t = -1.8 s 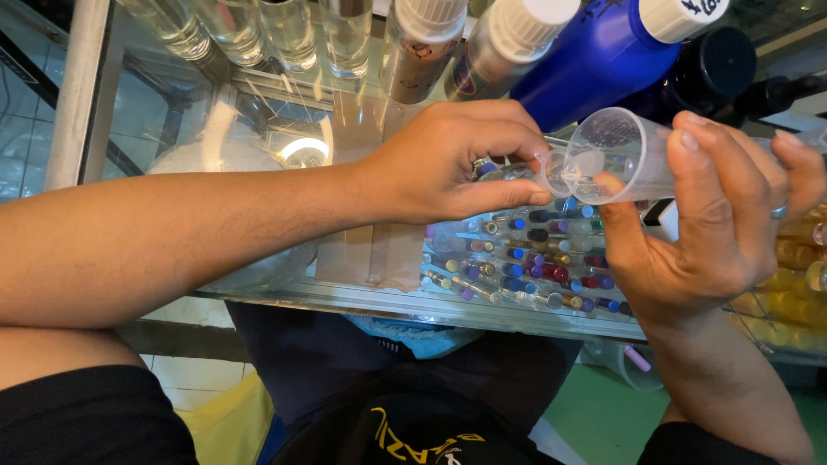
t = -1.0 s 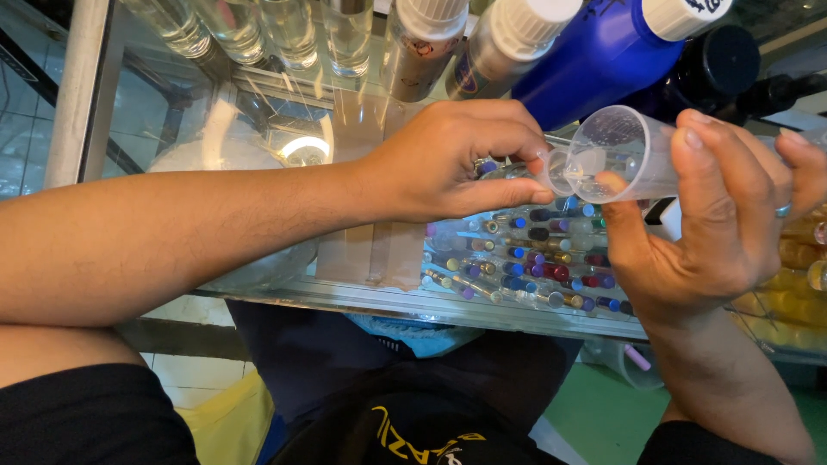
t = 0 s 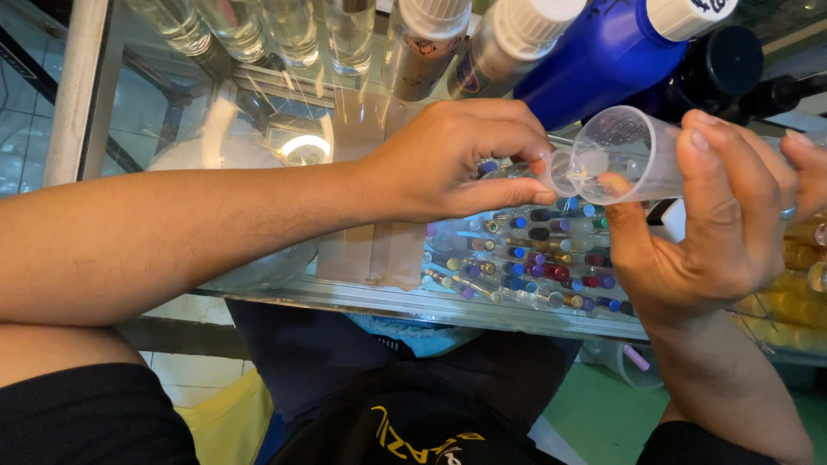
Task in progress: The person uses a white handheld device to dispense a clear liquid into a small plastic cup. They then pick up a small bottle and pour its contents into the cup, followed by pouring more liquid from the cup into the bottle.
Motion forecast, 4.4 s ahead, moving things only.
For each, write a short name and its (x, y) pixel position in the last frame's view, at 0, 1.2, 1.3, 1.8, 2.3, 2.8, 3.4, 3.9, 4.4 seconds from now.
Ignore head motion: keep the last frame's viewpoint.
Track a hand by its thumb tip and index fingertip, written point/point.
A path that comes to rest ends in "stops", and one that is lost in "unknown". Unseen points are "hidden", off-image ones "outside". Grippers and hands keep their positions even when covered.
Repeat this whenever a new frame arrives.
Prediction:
right hand: (613, 174)/(687, 138) (618, 171)/(690, 136) (618, 166)/(701, 142) (619, 175)/(678, 153) (624, 177)/(676, 150) (633, 169)/(678, 147) (630, 174)/(679, 150) (628, 166)/(679, 153) (633, 182)/(663, 152)

